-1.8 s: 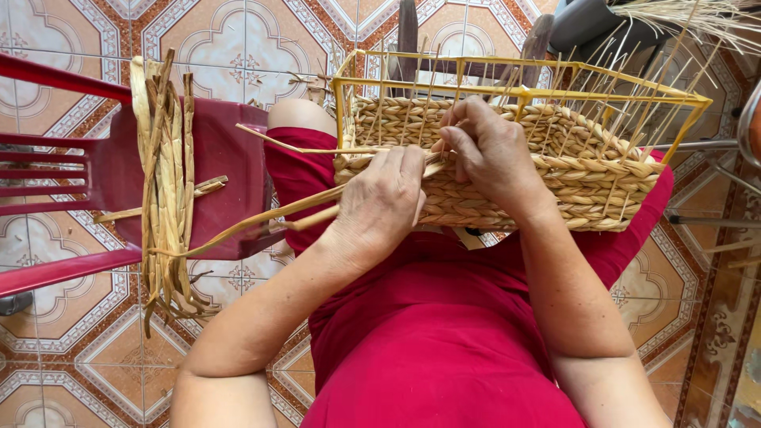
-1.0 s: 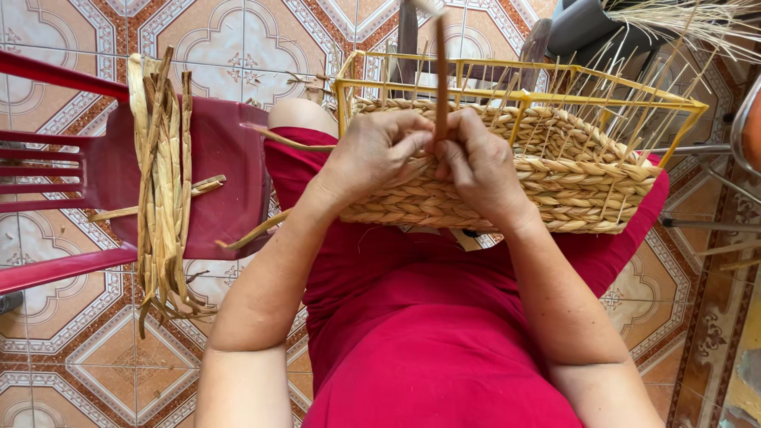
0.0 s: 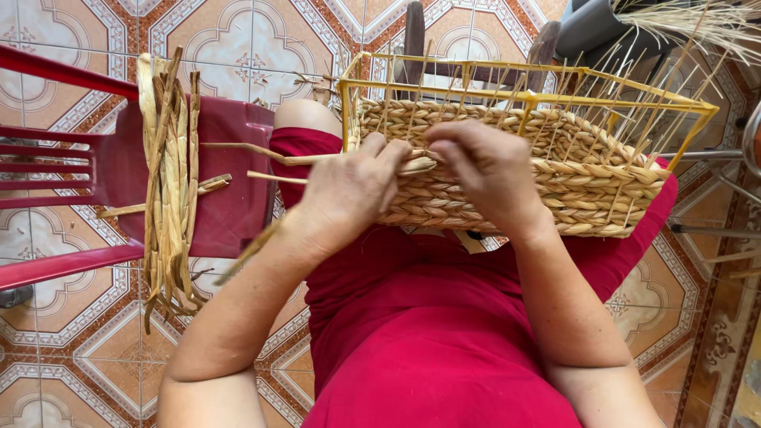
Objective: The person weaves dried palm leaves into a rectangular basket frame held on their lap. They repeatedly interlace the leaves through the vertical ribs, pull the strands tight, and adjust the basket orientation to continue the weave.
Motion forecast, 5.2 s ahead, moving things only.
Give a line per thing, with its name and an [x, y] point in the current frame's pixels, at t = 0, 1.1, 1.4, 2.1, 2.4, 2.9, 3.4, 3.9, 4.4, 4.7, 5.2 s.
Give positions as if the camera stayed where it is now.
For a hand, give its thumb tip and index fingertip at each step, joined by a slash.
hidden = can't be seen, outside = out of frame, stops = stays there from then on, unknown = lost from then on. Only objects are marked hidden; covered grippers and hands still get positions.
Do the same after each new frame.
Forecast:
dried palm weaving strands: [327, 160] [385, 106] [374, 113] [368, 173] [360, 165] [346, 165] [356, 119] [375, 112] [367, 114] [399, 106] [371, 114]
left hand: [390, 171]/[399, 147] [406, 133]/[407, 131] [382, 134]/[403, 144] [348, 169]/[334, 153] [337, 165]/[317, 149] [345, 179]/[334, 177] [380, 153]/[373, 146] [386, 167]/[383, 164] [396, 201]/[399, 192] [388, 181]/[382, 160] [382, 178]/[394, 163]
right hand: [436, 142]/[434, 132] [419, 148]/[416, 132] [418, 138]/[412, 132] [408, 140]/[412, 133] [404, 140]/[410, 132] [394, 177]/[384, 149] [396, 145]/[398, 134] [407, 138]/[402, 131] [404, 138]/[404, 132] [417, 138]/[419, 126] [405, 138]/[402, 128]

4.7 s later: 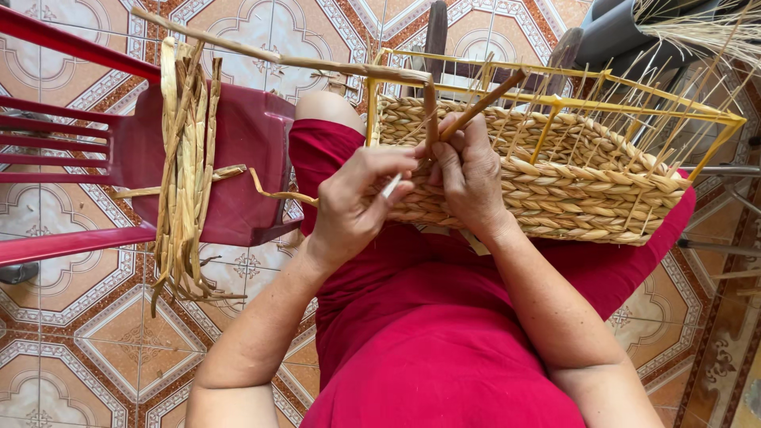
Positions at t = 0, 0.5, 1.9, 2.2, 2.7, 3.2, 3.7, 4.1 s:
dried palm weaving strands: [428, 107] [397, 113] [366, 154] [351, 107] [345, 121] [354, 170] [345, 161] [366, 117]
left hand: [413, 181]/[410, 160] [405, 178]/[419, 164] [363, 173]/[371, 151] [372, 156]/[358, 150] [404, 170]/[399, 160] [344, 160]/[330, 139] [339, 158]/[332, 154] [361, 175]/[350, 165]
right hand: [440, 140]/[444, 128] [429, 140]/[426, 129] [394, 173]/[392, 143] [394, 139]/[399, 134] [395, 135]/[392, 128] [389, 139]/[393, 132] [370, 163]/[369, 142] [384, 141]/[391, 122]

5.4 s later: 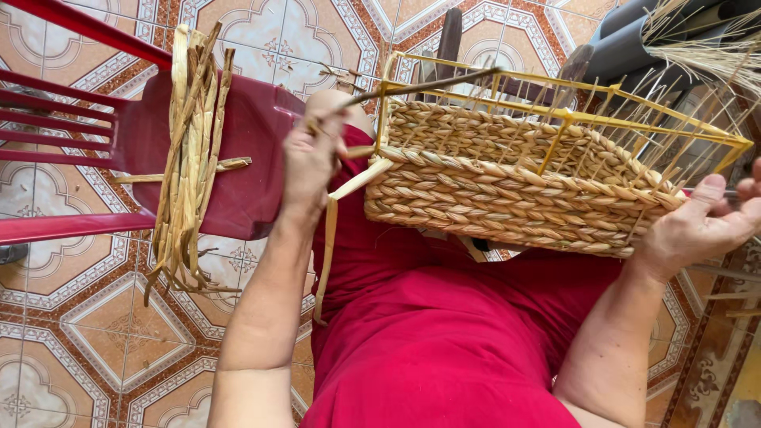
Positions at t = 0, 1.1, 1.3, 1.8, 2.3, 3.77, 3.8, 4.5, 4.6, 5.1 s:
woven basket with yellow wire frame: [535, 164] [521, 160] [517, 160] [513, 165] [516, 166] stops
dried palm weaving strands: [351, 160] [332, 175] [340, 182] [324, 151] [325, 160] [333, 151] [334, 148] [372, 147] [392, 158] [442, 169]
left hand: [337, 124]/[346, 123] [381, 191]/[342, 155] [381, 172]/[368, 155] [361, 152]/[362, 150] [376, 137]/[373, 126] [384, 153]/[391, 145] [385, 153]/[392, 146] [378, 143]/[369, 123] [381, 142]/[375, 121] [378, 156]/[397, 137]
right hand: [721, 176]/[744, 160] [500, 138]/[497, 113] [342, 135]/[352, 110] [350, 142]/[361, 140] [404, 123]/[397, 101] [401, 146]/[407, 130] [401, 146]/[406, 124] [430, 206]/[419, 200] [447, 226]/[441, 234] [428, 201]/[427, 175]

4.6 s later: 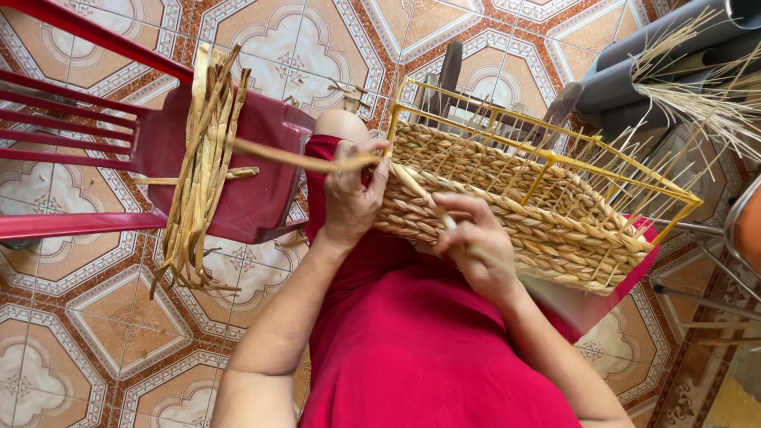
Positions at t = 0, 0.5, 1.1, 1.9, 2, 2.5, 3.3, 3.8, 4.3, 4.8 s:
dried palm weaving strands: [398, 172] [444, 185] [448, 185] [439, 176] [437, 173] [428, 172] [474, 172] [482, 169] [440, 210] [450, 180]
left hand: [388, 157]/[384, 137] [385, 169]/[404, 153] [400, 165]/[403, 156] [410, 160]/[414, 153] [415, 172]/[426, 153] [408, 150]/[417, 146] [419, 166]/[420, 162] [417, 163]/[414, 159] [415, 152]/[417, 148] [426, 171]/[437, 159]
right hand: [446, 239]/[440, 246] [430, 214]/[430, 189] [442, 172]/[427, 154] [426, 185]/[456, 160] [427, 186]/[461, 155] [448, 190]/[449, 179] [442, 161]/[444, 157] [444, 165]/[444, 158] [457, 153]/[454, 150] [455, 204]/[478, 173]

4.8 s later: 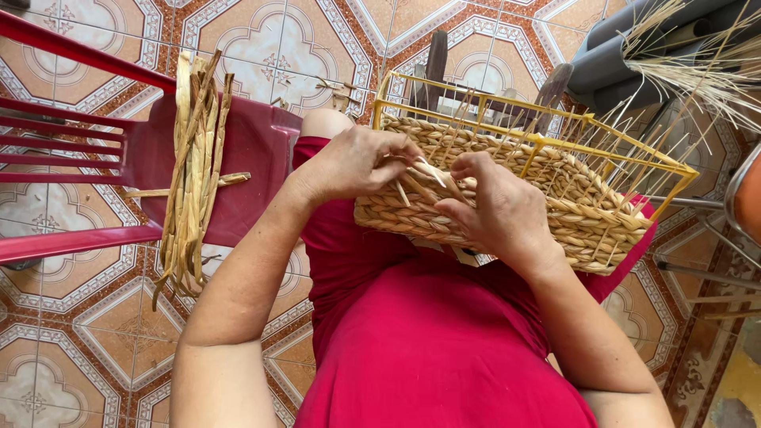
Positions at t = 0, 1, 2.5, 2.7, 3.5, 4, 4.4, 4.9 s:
dried palm weaving strands: [434, 176] [522, 183] [447, 177] [454, 181] [452, 184] [467, 171] [481, 173] [471, 191]
left hand: [409, 168]/[420, 155] [412, 169]/[420, 156] [426, 162]/[426, 151] [432, 172]/[444, 161] [439, 166]/[440, 159] [431, 167]/[435, 157] [444, 164]/[446, 159] [437, 158]/[439, 143]
right hand: [441, 199]/[461, 166] [431, 168]/[433, 164] [443, 182]/[446, 168] [462, 195]/[482, 175] [469, 196]/[473, 190] [457, 169]/[457, 156] [493, 195]/[505, 168] [488, 234]/[476, 214]

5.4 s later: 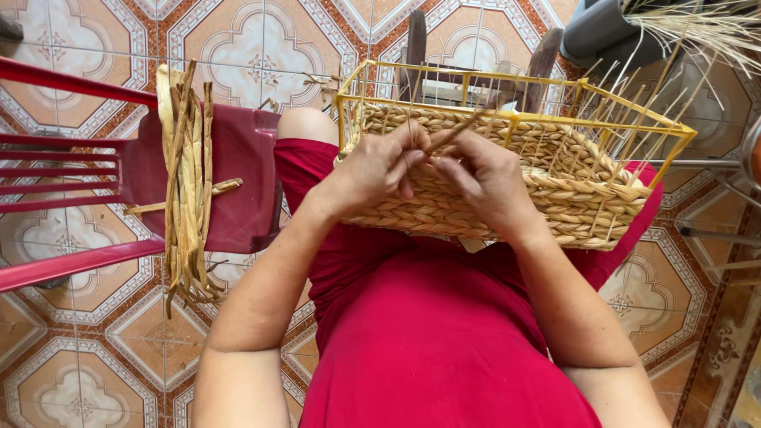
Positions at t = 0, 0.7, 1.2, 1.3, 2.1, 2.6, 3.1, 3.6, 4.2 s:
woven basket with yellow wire frame: [499, 157] [493, 154] [469, 156] [469, 157] [467, 156] [466, 158] [472, 162] [488, 163] [484, 162]
dried palm weaving strands: [452, 134] [458, 174] [472, 180] [472, 181] [466, 176] [461, 179] [447, 193] [458, 195] [449, 201]
long dried palm leaf: hidden hidden hidden hidden [159, 153] [182, 116] [447, 236] [669, 335] [564, 217]
left hand: [423, 154]/[423, 150] [435, 142]/[446, 129] [156, 162]/[150, 161] [162, 176]/[157, 177] [158, 176]/[151, 174] [182, 148]/[195, 147] [432, 244]/[441, 251] [416, 166]/[415, 149] [416, 174]/[414, 165]
right hand: [448, 159]/[444, 142] [480, 180]/[496, 179] [568, 169]/[565, 163] [564, 166]/[562, 163] [535, 175]/[533, 170] [540, 175]/[534, 172] [540, 189]/[526, 178] [609, 202]/[619, 192] [442, 169]/[446, 162]

